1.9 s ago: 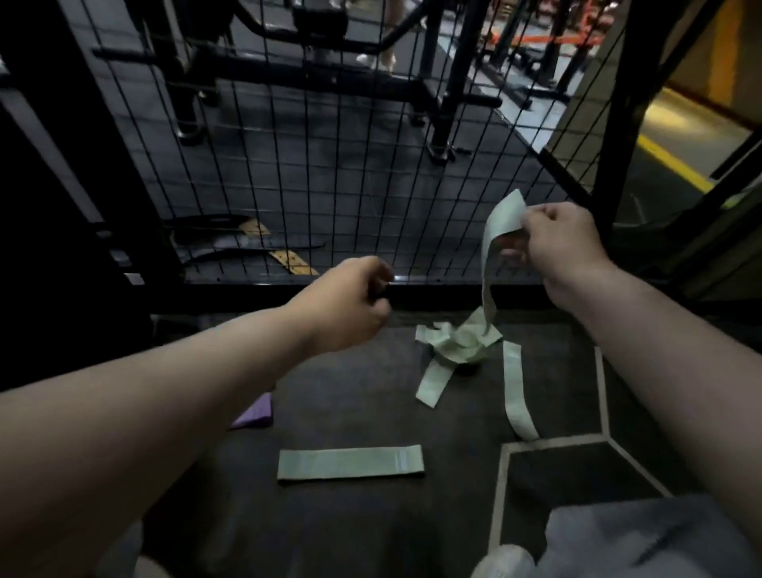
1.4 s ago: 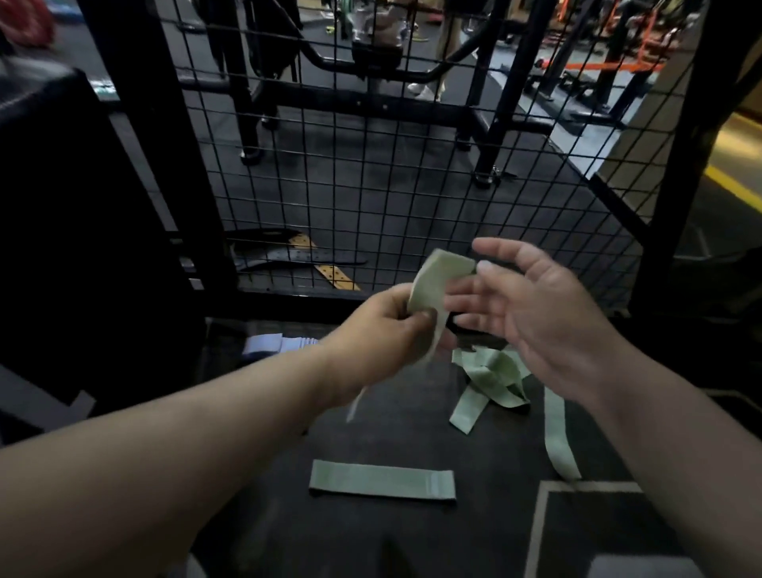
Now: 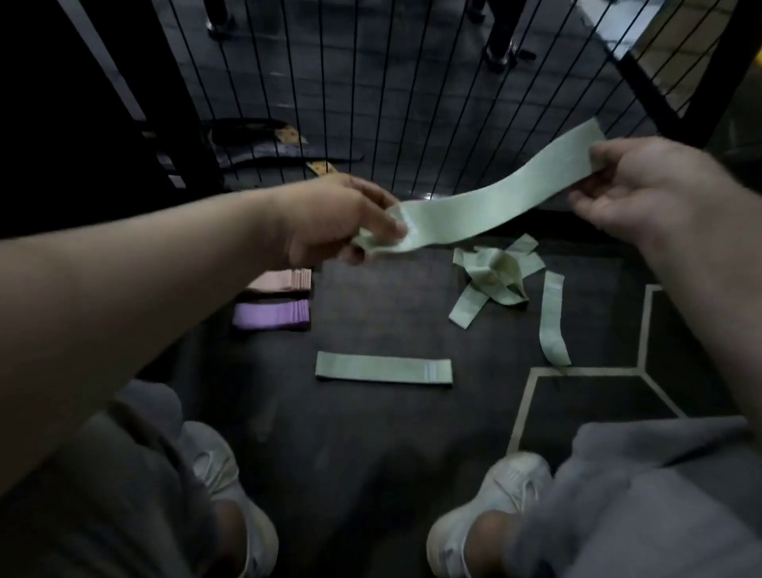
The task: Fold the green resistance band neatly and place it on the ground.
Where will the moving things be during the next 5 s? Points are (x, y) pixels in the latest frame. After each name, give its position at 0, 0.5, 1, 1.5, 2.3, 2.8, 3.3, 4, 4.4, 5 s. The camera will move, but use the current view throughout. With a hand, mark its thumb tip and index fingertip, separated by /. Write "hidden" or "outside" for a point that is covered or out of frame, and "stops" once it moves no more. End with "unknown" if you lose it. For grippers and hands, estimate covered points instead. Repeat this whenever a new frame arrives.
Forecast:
green resistance band: (491, 206) (430, 265) (438, 241) (424, 283) (386, 359) (384, 361) (388, 360) (387, 368) stops
green resistance band: hidden hidden hidden hidden hidden hidden hidden (456, 253) (431, 195) (460, 186)
left hand: (398, 241)/(404, 234) (419, 270)/(436, 250) (436, 246)/(453, 247) (382, 324)/(378, 326) (330, 362)/(323, 359) (334, 372)/(342, 347) (329, 371)/(334, 348) (385, 305)/(377, 278) (425, 240)/(430, 212) (369, 234)/(377, 217)
right hand: (585, 150)/(579, 146) (434, 240)/(434, 183) (445, 204)/(440, 206) (493, 231)/(493, 232) (441, 369)/(447, 368) (435, 378)/(429, 356) (441, 346)/(449, 337) (462, 250)/(471, 233) (464, 156)/(465, 135) (557, 151)/(556, 134)

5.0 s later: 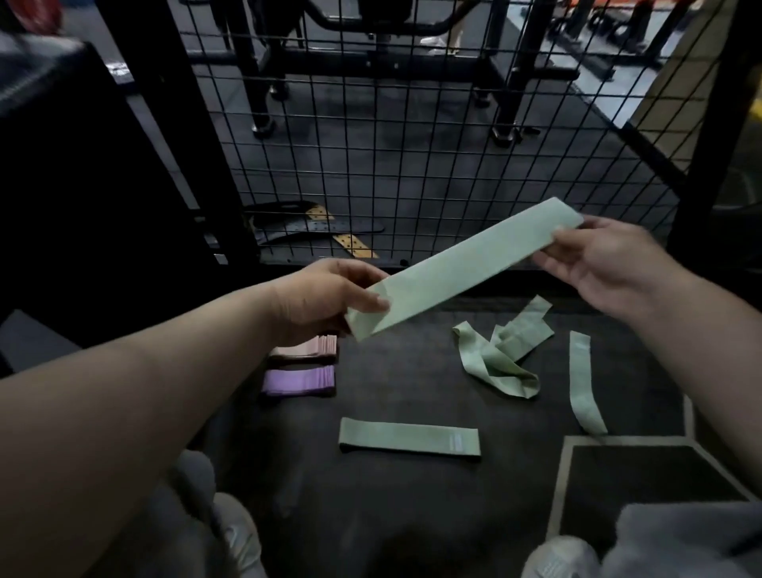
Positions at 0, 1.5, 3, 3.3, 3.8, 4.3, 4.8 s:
green resistance band: (467, 266) (440, 310) (406, 429) stops
left hand: (387, 311)/(394, 296) (434, 273)/(428, 240) (355, 416)/(352, 416) (353, 423)/(353, 425) (357, 428)/(344, 418) (369, 438)/(375, 406) (373, 439)/(364, 402)
right hand: (553, 232)/(551, 217) (463, 270)/(459, 241) (478, 422)/(472, 427) (475, 429)/(476, 435) (473, 433)/(481, 434) (433, 457)/(428, 418) (433, 445)/(444, 411)

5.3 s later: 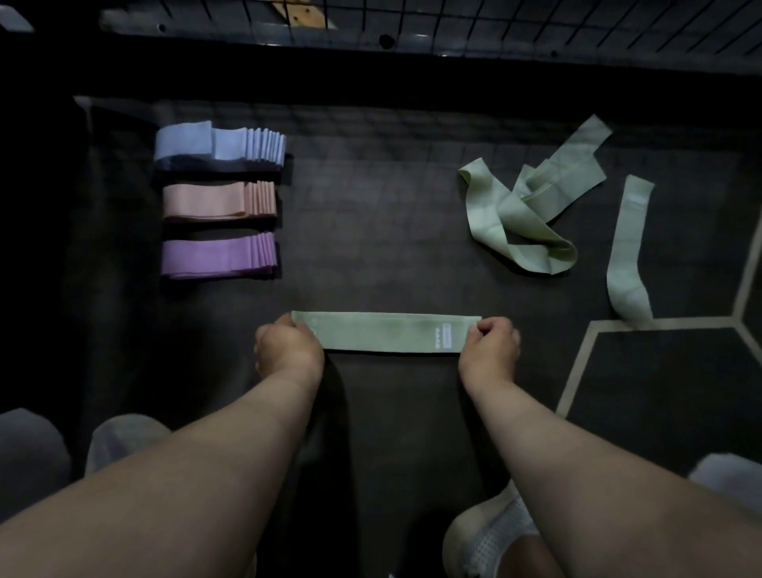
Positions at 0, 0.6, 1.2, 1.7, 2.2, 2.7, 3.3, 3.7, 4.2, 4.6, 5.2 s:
green resistance band: (387, 333) (393, 330) (393, 356) (393, 356) (393, 356) (393, 356) (393, 356) (393, 356) (393, 356) hidden hidden
green resistance band: (512, 223) (513, 218) (527, 121) (681, 78) hidden hidden hidden hidden (417, 168) (390, 334) (388, 333)
left hand: (299, 317)/(301, 320) (295, 310)/(267, 300) (383, 226)/(363, 171) unknown
right hand: (477, 328)/(480, 327) (492, 265)/(494, 257) (553, 99)/(540, 5) unknown

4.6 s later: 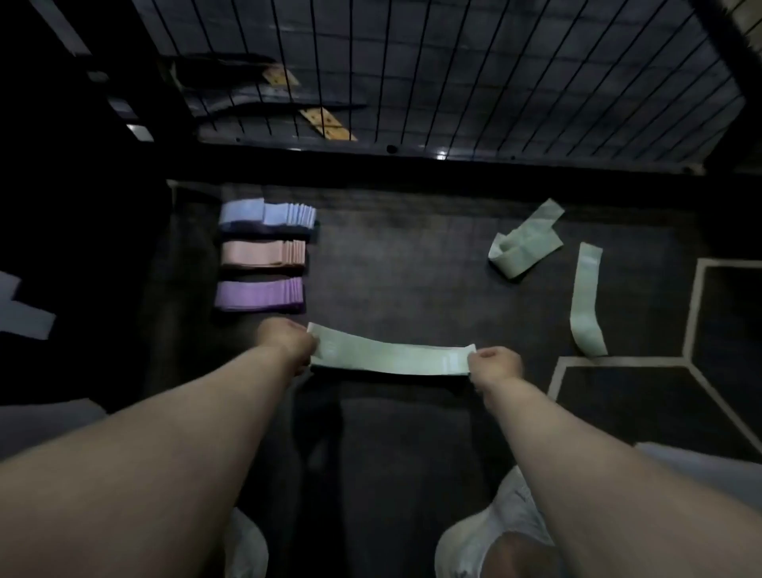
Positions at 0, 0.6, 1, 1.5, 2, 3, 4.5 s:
green resistance band: (391, 356) (389, 357) (392, 357) (391, 355) (390, 354) (387, 357) (393, 372)
green resistance band: (524, 250) (524, 250) (524, 250) (524, 250) (524, 250) (524, 250) (523, 194)
left hand: (310, 346)/(314, 346) (320, 349)/(316, 351) (348, 374)/(355, 325) (348, 365)/(350, 328) (314, 344)/(317, 349) (321, 352)/(311, 353) (504, 185)/(639, 69)
right hand: (471, 356)/(466, 365) (463, 359)/(465, 359) (427, 383)/(428, 332) (425, 374)/(427, 331) (465, 356)/(469, 359) (466, 353)/(473, 355) (520, 95)/(474, 85)

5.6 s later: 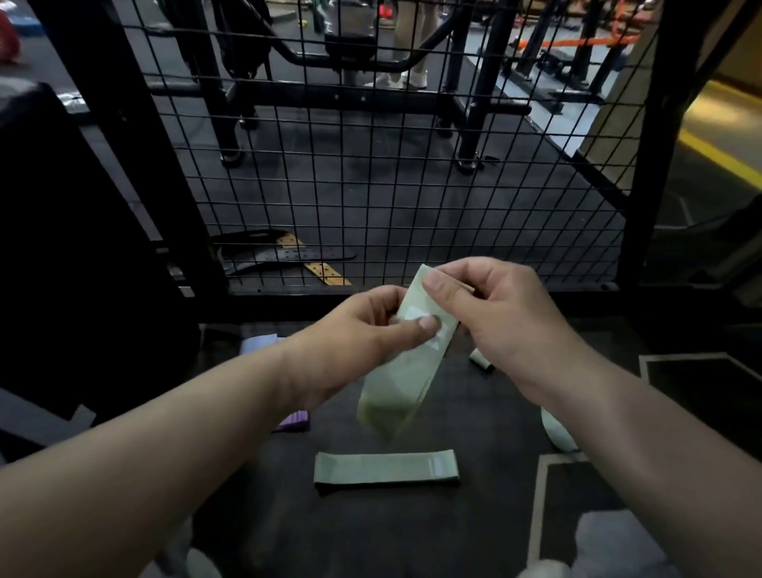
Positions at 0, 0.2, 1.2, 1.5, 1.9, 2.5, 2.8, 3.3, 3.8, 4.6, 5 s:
green resistance band: (407, 361) (417, 342) (456, 318) (385, 359) (386, 454) (386, 468) (386, 469) (384, 470) (385, 470) stops
green resistance band: (556, 429) (556, 429) (556, 429) (556, 429) (556, 429) (556, 429) (556, 429) (556, 429) (556, 429) (556, 429) (553, 392)
left hand: (436, 327)/(432, 321) (436, 352)/(444, 346) (369, 356)/(358, 370) (301, 343)/(290, 355) (323, 434)/(320, 441) (330, 462)/(323, 462) (342, 478)/(332, 439) (333, 466)/(340, 446) (320, 452)/(311, 461) (329, 451)/(311, 446) (333, 443)/(314, 439)
right hand: (427, 275)/(424, 287) (442, 261)/(423, 267) (577, 250)/(563, 260) (477, 330)/(473, 341) (449, 443)/(448, 442) (451, 462)/(455, 459) (427, 482)/(431, 436) (434, 462)/(423, 448) (450, 454)/(457, 458) (501, 441)/(514, 438) (538, 440)/(549, 449)

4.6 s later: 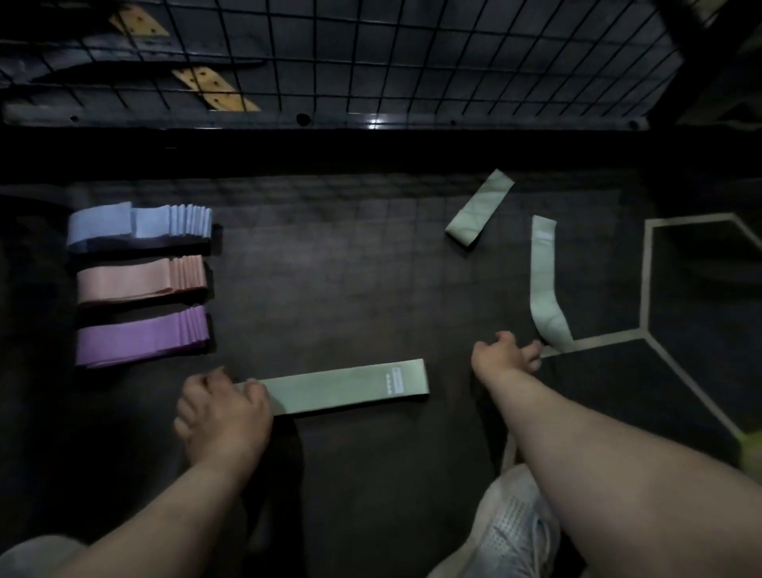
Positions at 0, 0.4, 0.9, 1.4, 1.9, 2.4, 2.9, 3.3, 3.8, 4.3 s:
green resistance band: (544, 284) (550, 273) (539, 285) (529, 250) (405, 67) (633, 1) (553, 43) (483, 170) (191, 387) (302, 212)
left hand: (247, 383)/(219, 375) (250, 375)/(221, 365) (253, 375)/(227, 358) (343, 313)/(331, 283) unknown
right hand: (484, 341)/(498, 334) (527, 334)/(535, 340) (532, 343)/(547, 343) (549, 199)/(558, 185) unknown

